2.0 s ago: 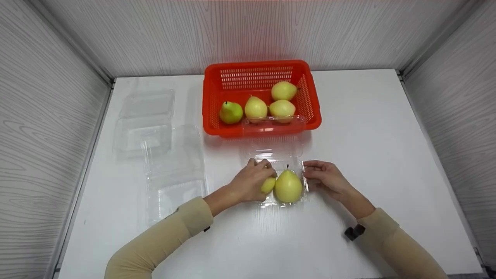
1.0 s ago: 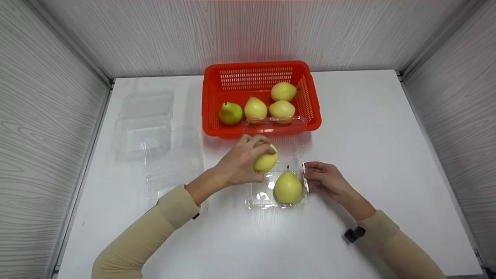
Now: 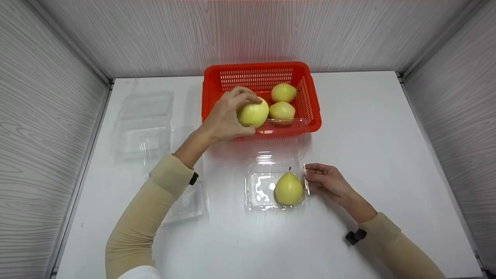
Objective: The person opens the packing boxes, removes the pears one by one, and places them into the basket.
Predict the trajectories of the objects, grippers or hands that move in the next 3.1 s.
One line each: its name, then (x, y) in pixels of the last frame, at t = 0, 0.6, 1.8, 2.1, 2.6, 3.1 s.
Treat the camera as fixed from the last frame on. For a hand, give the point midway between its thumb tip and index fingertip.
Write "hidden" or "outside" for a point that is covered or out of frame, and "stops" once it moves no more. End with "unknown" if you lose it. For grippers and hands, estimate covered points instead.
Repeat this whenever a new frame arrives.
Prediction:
yellow pear: (253, 112) (245, 92) (233, 100) (237, 103) (238, 107) hidden
left hand: (255, 112) (247, 90) (234, 93) (235, 91) (246, 83) (272, 94)

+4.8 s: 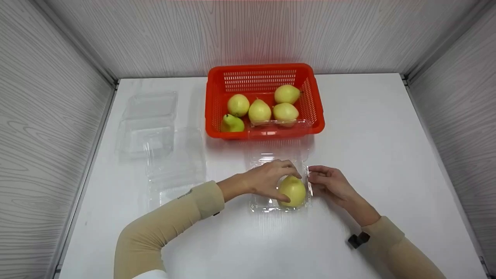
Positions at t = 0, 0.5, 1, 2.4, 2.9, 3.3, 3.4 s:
yellow pear: (292, 191) (292, 193) (292, 193) (293, 181) (293, 155) (284, 124) (278, 116)
left hand: (292, 186) (292, 193) (293, 191) (294, 181) (294, 156) (285, 124) (280, 115)

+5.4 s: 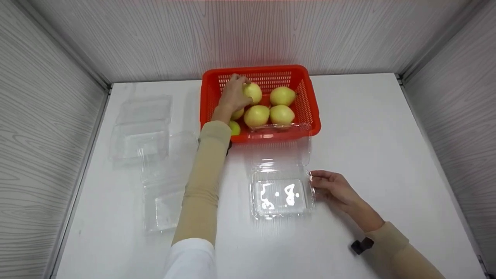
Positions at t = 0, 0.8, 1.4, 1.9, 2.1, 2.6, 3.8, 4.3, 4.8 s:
clear plastic clamshell box: (280, 174) (280, 174) (280, 174) (280, 174) (280, 174) (280, 174) (277, 175) (277, 178) (278, 184)
left hand: (249, 87) (248, 83) (247, 97) (244, 122) (240, 130) (240, 156) (247, 179) (246, 180) (248, 184)

